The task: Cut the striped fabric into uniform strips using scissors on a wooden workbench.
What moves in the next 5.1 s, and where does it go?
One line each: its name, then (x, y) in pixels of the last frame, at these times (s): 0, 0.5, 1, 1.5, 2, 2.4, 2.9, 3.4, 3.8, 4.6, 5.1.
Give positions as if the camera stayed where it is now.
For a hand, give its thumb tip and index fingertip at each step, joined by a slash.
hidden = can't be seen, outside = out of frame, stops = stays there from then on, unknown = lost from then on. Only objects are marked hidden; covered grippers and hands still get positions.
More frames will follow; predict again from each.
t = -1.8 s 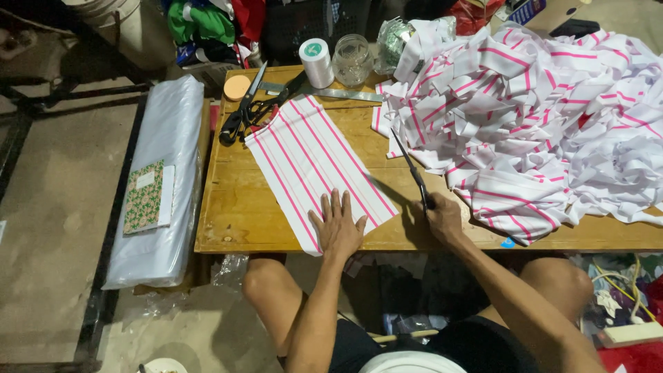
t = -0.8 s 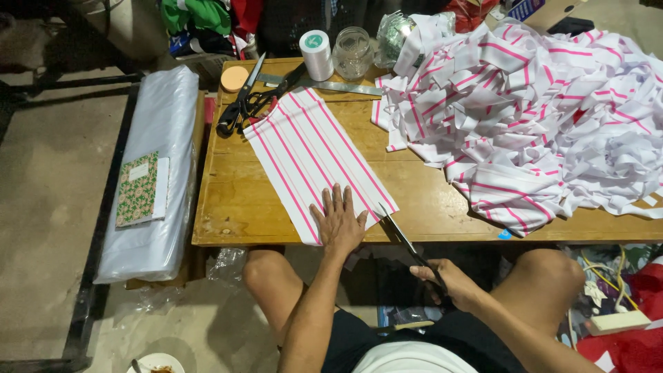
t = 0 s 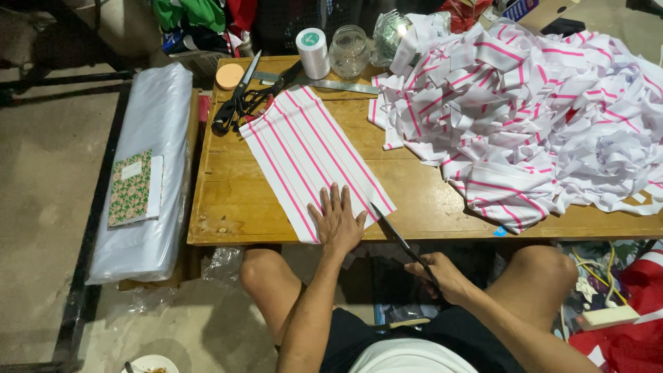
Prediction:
black tailor scissors: (408, 250) (403, 244) (395, 233) (390, 225) (382, 216) (381, 213) (374, 205) (364, 195) (361, 185) (353, 173) (348, 166)
left hand: (365, 211)/(344, 186) (368, 211)/(346, 188) (370, 214)/(346, 189) (371, 216)/(347, 190) (371, 218)/(348, 192) (371, 219)/(348, 192) (371, 222)/(349, 193) (356, 233)/(349, 194) (361, 237)/(348, 194) (366, 230)/(350, 213) (365, 227)/(350, 210)
right hand: (405, 265)/(422, 274) (396, 258)/(409, 269) (389, 247)/(401, 256) (382, 237)/(394, 248) (371, 228)/(384, 239) (370, 227)/(382, 236) (365, 217)/(377, 228) (353, 208)/(366, 222) (361, 196)/(369, 206) (345, 186)/(357, 196) (339, 172)/(351, 182)

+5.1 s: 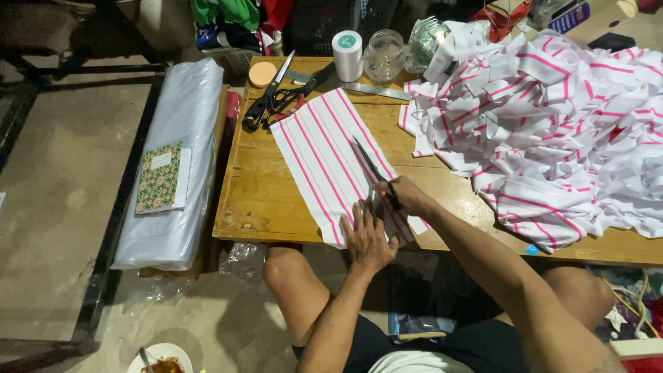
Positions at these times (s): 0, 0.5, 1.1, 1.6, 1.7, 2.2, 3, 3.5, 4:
black tailor scissors: (379, 176) (373, 165) (369, 152) (365, 152) (367, 154) (395, 191) (392, 187) (386, 180) (383, 172)
white fabric panel with pink stripes: (343, 168) (344, 165) (347, 163) (348, 165) (349, 169) (374, 198) (378, 205) stops
left hand: (393, 239)/(379, 221) (394, 238)/(380, 214) (403, 229)/(382, 210) (379, 226)/(382, 215) (384, 234)/(383, 222) (400, 235)/(392, 216) (376, 213)/(357, 189) stops
right hand: (370, 182)/(381, 192) (372, 174)/(381, 182) (363, 161)/(373, 171) (362, 161)/(371, 168) (363, 165)/(371, 174) (394, 207)/(403, 215) (385, 197)/(396, 208) (382, 192)/(389, 200) (376, 181)/(386, 191)

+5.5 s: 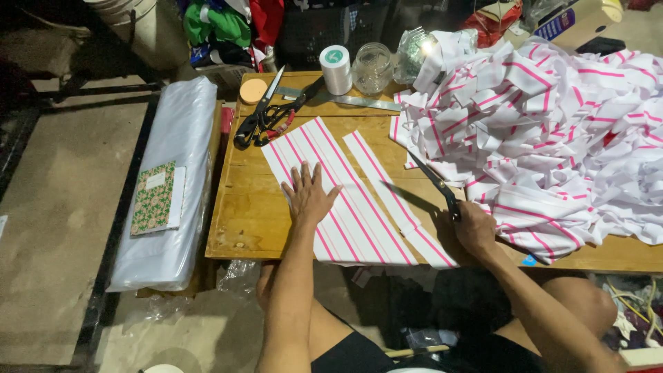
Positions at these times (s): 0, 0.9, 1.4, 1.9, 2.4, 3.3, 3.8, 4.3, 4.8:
black tailor scissors: (440, 186) (443, 180) (441, 178) (446, 183) (445, 181) (447, 181) (441, 234) (435, 279) (432, 260)
white fabric panel with pink stripes: (334, 197) (331, 174) (331, 174) (331, 174) (363, 188) (348, 181) stops
pink-striped fabric strip: (397, 202) (405, 200) (385, 167) (491, 79) stops
left hand: (339, 187)/(318, 165) (445, 251)/(425, 217) (381, 150)/(379, 146) (432, 153)/(438, 139) (413, 244)/(406, 214) (347, 177)/(332, 159) (386, 227)/(366, 202) stops
right hand: (456, 219)/(458, 210) (454, 216)/(460, 205) (451, 214)/(458, 206) (452, 216)/(461, 210) (453, 216)/(461, 210) (455, 215)/(463, 211) (442, 256)/(448, 265) (438, 296)/(450, 311) (426, 274)/(439, 284)

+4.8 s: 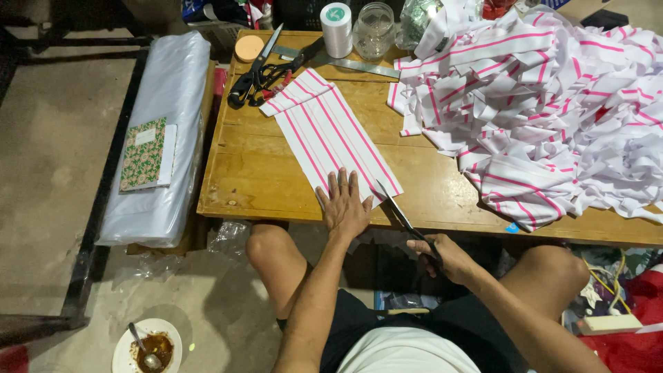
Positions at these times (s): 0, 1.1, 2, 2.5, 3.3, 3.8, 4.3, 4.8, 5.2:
black tailor scissors: (411, 230) (407, 225) (393, 205) (392, 205) (391, 198) (388, 198) (383, 190) (377, 180) (372, 171)
left hand: (372, 198)/(354, 173) (375, 202)/(355, 175) (378, 204)/(358, 177) (378, 204)/(358, 178) (374, 197)/(352, 171) (374, 199)/(352, 172) (374, 200)/(353, 173) (364, 210)/(354, 173) (365, 213)/(355, 174)
right hand: (405, 242)/(417, 253) (401, 238)/(413, 248) (385, 217)/(396, 228) (382, 215)/(396, 229) (377, 205)/(390, 219) (373, 207)/(389, 222) (374, 201)/(384, 211) (366, 190)/(379, 206) (363, 179)/(375, 191)

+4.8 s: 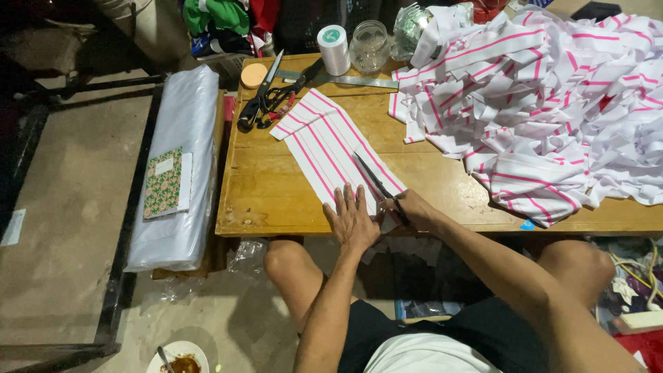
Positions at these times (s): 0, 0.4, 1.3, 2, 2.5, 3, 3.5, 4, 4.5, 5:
black tailor scissors: (384, 192) (379, 183) (365, 163) (357, 155) (371, 174) (396, 197) (400, 203) (388, 190) (390, 194) (381, 183)
white fabric panel with pink stripes: (341, 160) (341, 160) (338, 160) (336, 159) (338, 166) (353, 185) (355, 188) stops
left hand: (374, 223)/(361, 187) (376, 226)/(362, 188) (379, 221)/(362, 202) (379, 219)/(360, 197) (392, 234)/(376, 215) (387, 218)/(383, 204) (363, 199)/(339, 176) stops
right hand: (374, 203)/(389, 218) (371, 192)/(384, 203) (357, 171)/(370, 183) (353, 167)/(362, 174) (367, 186)/(374, 191) (398, 215)/(410, 223) (397, 219)/(415, 228) (382, 202)/(397, 212) (388, 207)/(401, 217) (378, 196)/(392, 206)

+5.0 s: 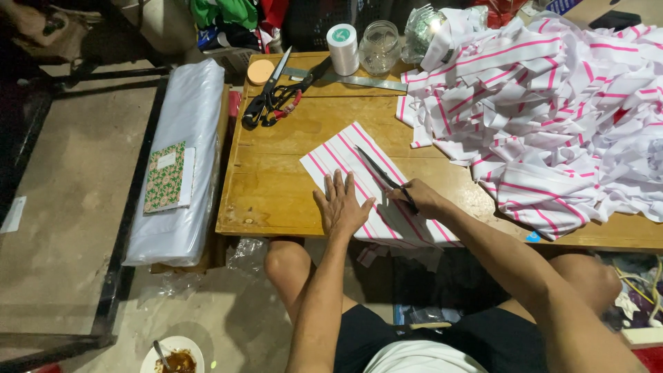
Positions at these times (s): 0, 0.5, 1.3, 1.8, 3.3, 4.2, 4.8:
black tailor scissors: (391, 181) (382, 171) (376, 165) (374, 161) (430, 170) (452, 170) (450, 164)
white fabric panel with pink stripes: (367, 186) (366, 188) (365, 186) (365, 187) (330, 177) (308, 166) (317, 172)
pink-striped fabric strip: hidden hidden hidden hidden (399, 185) (405, 124) (536, 76)
left hand: (373, 199)/(351, 175) (369, 201)/(350, 174) (371, 200)/(350, 173) (372, 200)/(350, 174) (373, 208)/(356, 181) (416, 97)/(414, 93) (369, 194)/(348, 171)
right hand: (387, 194)/(400, 205) (378, 184)/(392, 194) (371, 176)/(382, 186) (368, 171)/(379, 180) (426, 196)/(442, 193) (438, 188)/(446, 196) (437, 188)/(447, 193)

